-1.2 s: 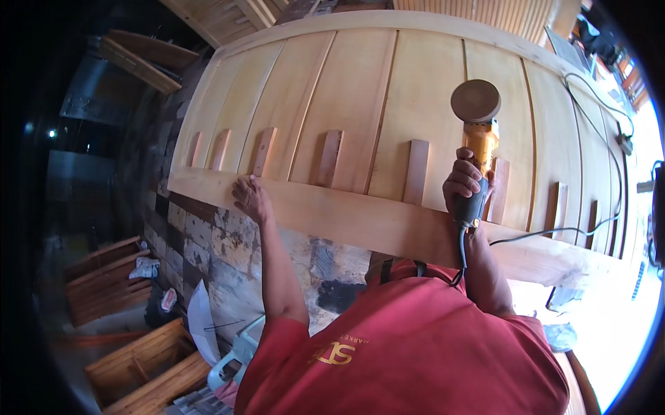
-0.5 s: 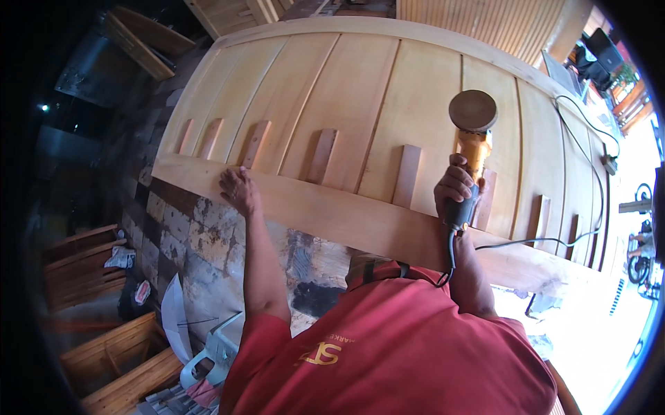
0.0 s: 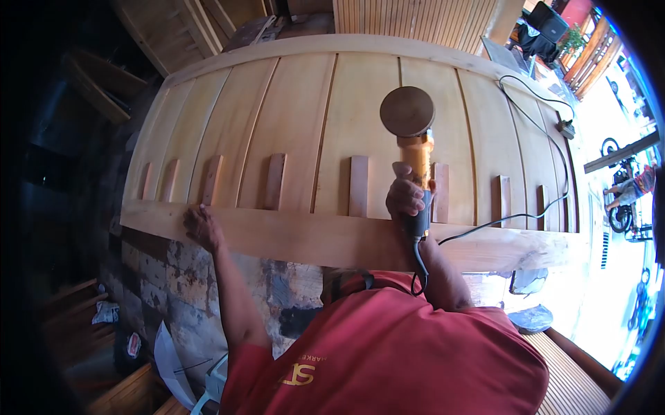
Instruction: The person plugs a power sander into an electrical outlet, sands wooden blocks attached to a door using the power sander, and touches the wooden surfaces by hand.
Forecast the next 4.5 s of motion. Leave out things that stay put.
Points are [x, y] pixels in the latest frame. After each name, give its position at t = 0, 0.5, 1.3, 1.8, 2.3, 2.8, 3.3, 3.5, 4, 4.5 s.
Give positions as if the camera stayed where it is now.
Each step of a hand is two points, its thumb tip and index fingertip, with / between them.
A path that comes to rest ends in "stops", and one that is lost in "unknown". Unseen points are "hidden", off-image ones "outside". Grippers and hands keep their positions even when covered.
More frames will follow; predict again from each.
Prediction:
yellow and black corded power sander: [415, 156] [405, 169] [397, 186] [398, 179] [400, 175] [404, 179] [401, 188] [399, 191] stops
left hand: [203, 205]/[190, 209] [202, 209]/[190, 204] [382, 158]/[398, 144] [318, 188]/[315, 182] [383, 187]/[390, 198] [406, 186]/[404, 200] [400, 196]/[395, 204] [390, 198]/[388, 205] [357, 191]/[361, 193] [358, 191]/[361, 191]
right hand: [436, 182]/[413, 172] [433, 196]/[409, 191] [424, 206]/[401, 203] [424, 203]/[405, 195] [424, 196]/[406, 190] [422, 197]/[391, 211] [391, 223]/[406, 228] [386, 224]/[406, 227] [386, 233]/[412, 231] [321, 274]/[340, 254]

